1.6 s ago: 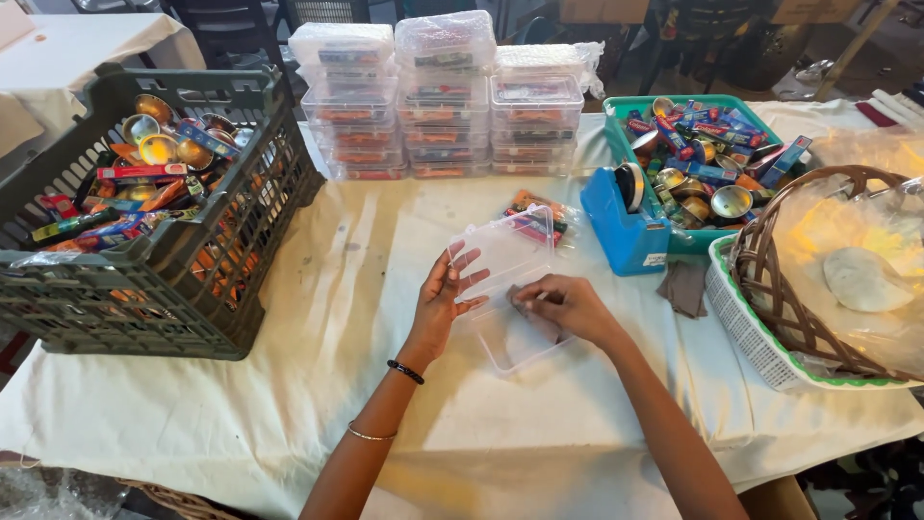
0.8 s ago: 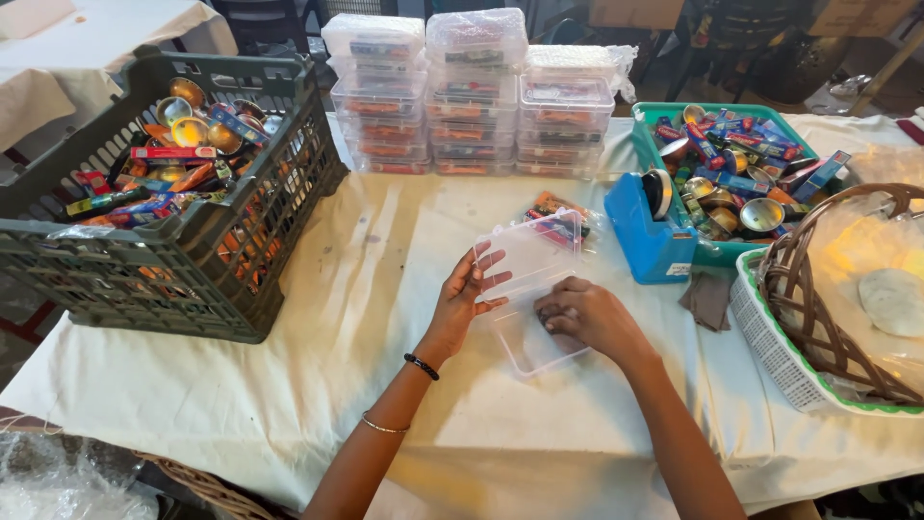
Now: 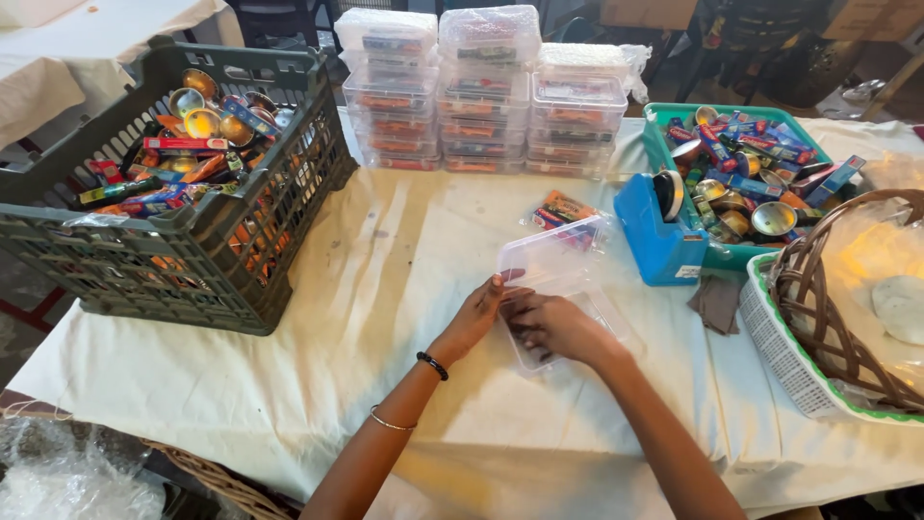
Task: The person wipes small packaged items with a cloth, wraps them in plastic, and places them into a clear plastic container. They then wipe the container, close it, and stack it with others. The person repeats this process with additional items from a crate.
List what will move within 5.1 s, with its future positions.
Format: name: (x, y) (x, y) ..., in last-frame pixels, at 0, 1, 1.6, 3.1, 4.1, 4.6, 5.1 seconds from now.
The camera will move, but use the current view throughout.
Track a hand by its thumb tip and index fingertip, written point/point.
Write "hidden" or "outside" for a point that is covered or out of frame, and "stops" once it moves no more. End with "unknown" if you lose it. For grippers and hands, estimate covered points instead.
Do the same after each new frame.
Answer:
clear plastic hinged container: (563, 299) (532, 302) stops
small grey-brown wiping cloth: (525, 332) (553, 335) (555, 312) (537, 315) (551, 358) (503, 337) (538, 324)
left hand: (498, 277)/(521, 275) (477, 264)/(498, 285) (479, 265)/(499, 289) (482, 266)/(501, 292) (474, 262)/(495, 293) stops
right hand: (531, 339)/(513, 327) (568, 346)/(555, 340) (568, 314)/(557, 309) (563, 324)/(556, 321) (565, 368)/(554, 368) (513, 354)/(502, 350) (562, 330)/(556, 330)

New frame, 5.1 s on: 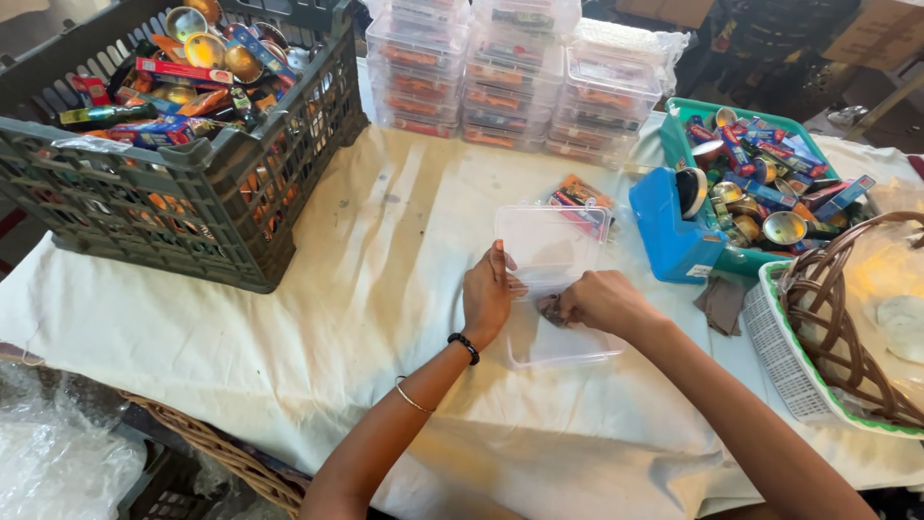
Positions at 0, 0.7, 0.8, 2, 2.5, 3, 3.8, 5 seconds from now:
clear plastic hinged container: (556, 289) (554, 290) (553, 291) (556, 287) (555, 287) (554, 287) (555, 290) (563, 309)
small grey-brown wiping cloth: (552, 309) (565, 339) (556, 341) (516, 300) (521, 336) (516, 336) (583, 357) (516, 310)
left hand: (498, 242)/(514, 275) (499, 241)/(514, 274) (499, 241)/(514, 273) (494, 242)/(508, 270) (492, 236)/(512, 268) (495, 234)/(512, 267) (504, 239)/(512, 261) (522, 250)/(517, 273)
right hand: (575, 318)/(570, 317) (586, 351)/(575, 346) (578, 352)/(568, 348) (522, 323)/(509, 318) (525, 348)/(510, 344) (520, 343)/(508, 338) (605, 354)/(590, 359) (532, 323)/(519, 316)

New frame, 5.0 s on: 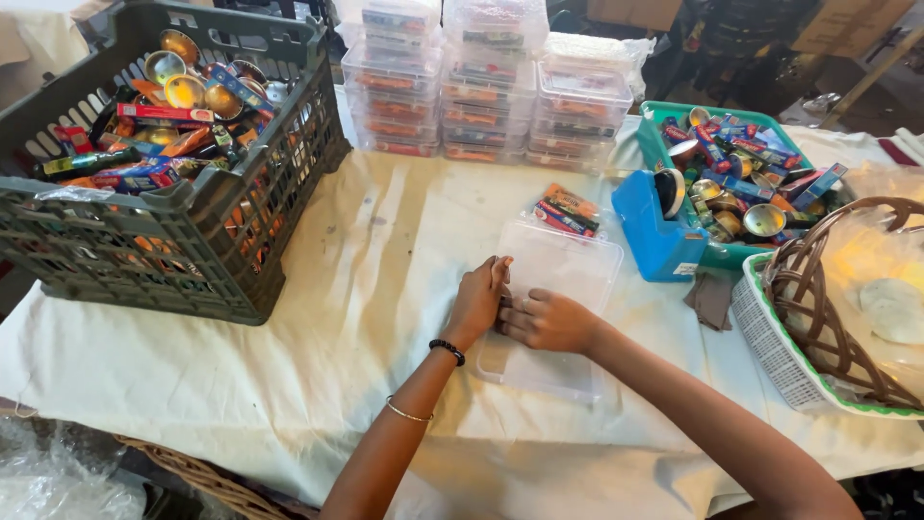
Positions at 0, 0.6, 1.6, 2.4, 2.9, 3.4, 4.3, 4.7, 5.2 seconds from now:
clear plastic hinged container: (552, 313) (549, 314) (477, 235) (475, 221) stops
small grey-brown wiping cloth: (504, 318) hidden hidden (724, 307) stops
plastic-wrapped toothpaste and toiletries packet: (566, 212) (566, 212) (566, 212) (574, 206) (591, 267) (593, 285) (596, 272) (560, 195) (464, 205)
left hand: (507, 258)/(504, 281) (512, 258)/(512, 284) (436, 216)/(424, 186) (542, 315)/(559, 307) (557, 319)/(568, 307) (559, 316)/(572, 306) (573, 301)/(578, 294) (546, 226)/(553, 213) (473, 234)/(479, 229)
right hand: (521, 329)/(508, 323) (575, 367)/(570, 369) (634, 241)/(635, 236) (577, 242)/(581, 236) (601, 307)/(606, 308) (622, 266)/(620, 264) (622, 250)/(615, 249) (569, 172)/(568, 170) (480, 182)/(477, 180)

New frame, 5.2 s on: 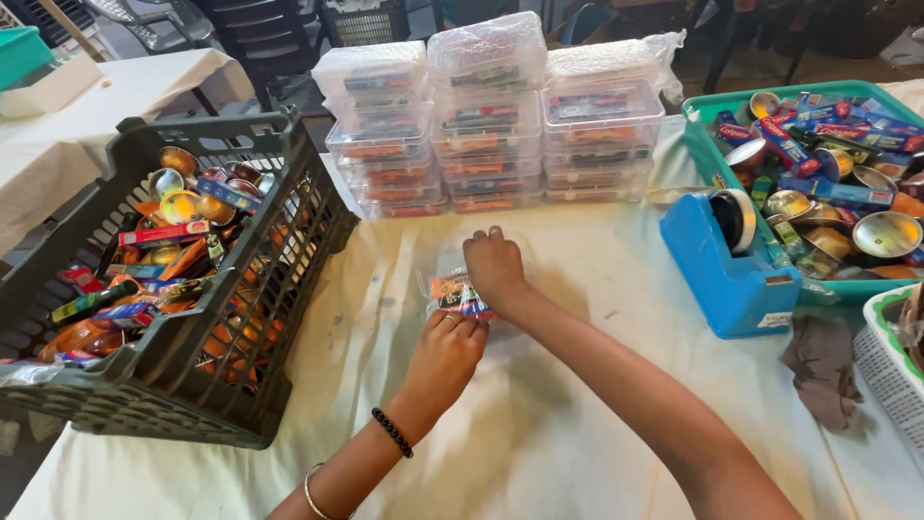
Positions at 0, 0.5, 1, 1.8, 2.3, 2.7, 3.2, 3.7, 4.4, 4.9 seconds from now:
clear plastic hinged container: (476, 289) (476, 289) (476, 289) (476, 289) (489, 313) (568, 345) (568, 348) (566, 353) (571, 367) (577, 365)
plastic-wrapped toothpaste and toiletries packet: (462, 295) (470, 320) (467, 324) (470, 333) (505, 339) (578, 373) (565, 377) (565, 377) (567, 372) (576, 370)
left hand: (470, 341)/(477, 335) (486, 374)/(492, 370) (479, 372)/(500, 359) (494, 388)/(491, 363) (516, 384)/(487, 316) (576, 401)/(551, 355) (510, 354)/(481, 307) (503, 354)/(502, 311) (516, 365)/(520, 341) (539, 426)/(544, 346)
right hand: (481, 258)/(477, 255) (485, 287)/(482, 276) (487, 296)/(483, 283) (481, 298)/(481, 284) (533, 324)/(534, 319) (613, 379)/(617, 376) (639, 351)/(634, 309) (646, 355)/(632, 314) (638, 351)/(622, 338) (626, 436)/(612, 340)

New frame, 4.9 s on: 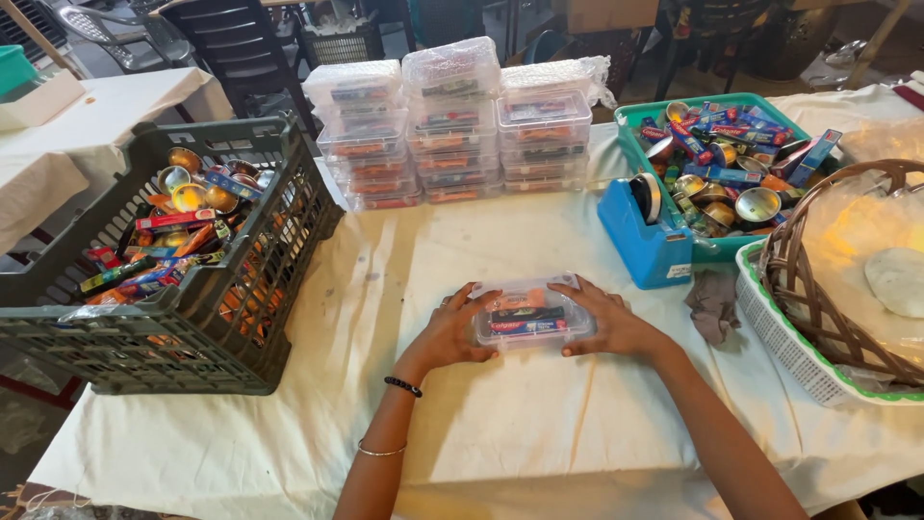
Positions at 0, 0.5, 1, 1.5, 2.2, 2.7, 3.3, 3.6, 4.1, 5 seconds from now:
left hand: (495, 360)/(498, 293) (494, 360)/(497, 293) (495, 359)/(497, 291) (504, 361)/(494, 291) (506, 359)/(503, 296) (511, 348)/(532, 322) (513, 349)/(533, 322) (515, 349)/(532, 320) (513, 356)/(508, 294) (507, 354)/(505, 297)

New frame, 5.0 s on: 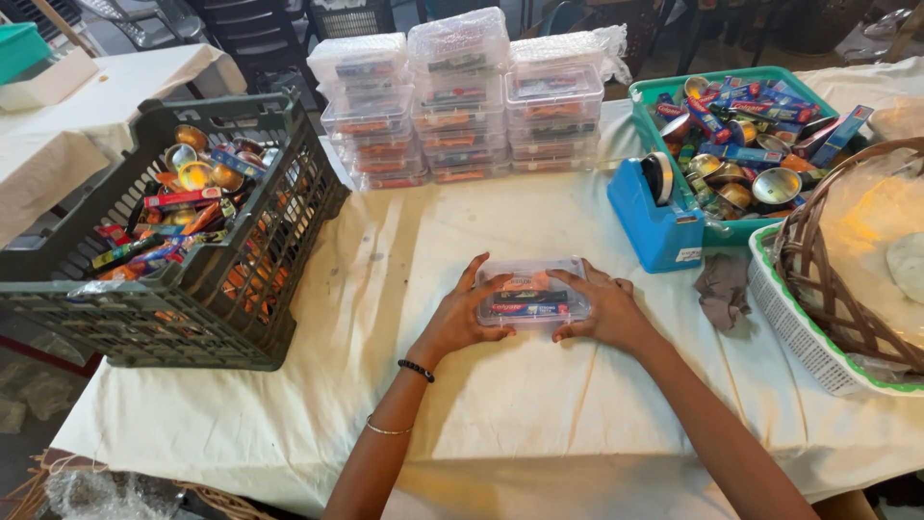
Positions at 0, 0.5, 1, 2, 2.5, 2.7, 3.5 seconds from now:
clear plastic hinged container: (531, 295) (453, 209) (355, 106) (352, 106) (353, 99) (353, 98) (354, 88)
plastic-wrapped toothpaste and toiletries packet: (530, 296) (453, 213) (360, 110) (355, 112) (355, 104) (355, 102) (355, 96)
left hand: (511, 335)/(510, 278) (443, 248)/(426, 213) (364, 124)/(332, 112) (327, 132)/(307, 139) (317, 122)/(324, 123) (321, 112)/(321, 111) (330, 103)/(322, 99)
right hand: (553, 342)/(551, 272) (554, 304)/(554, 261) stops

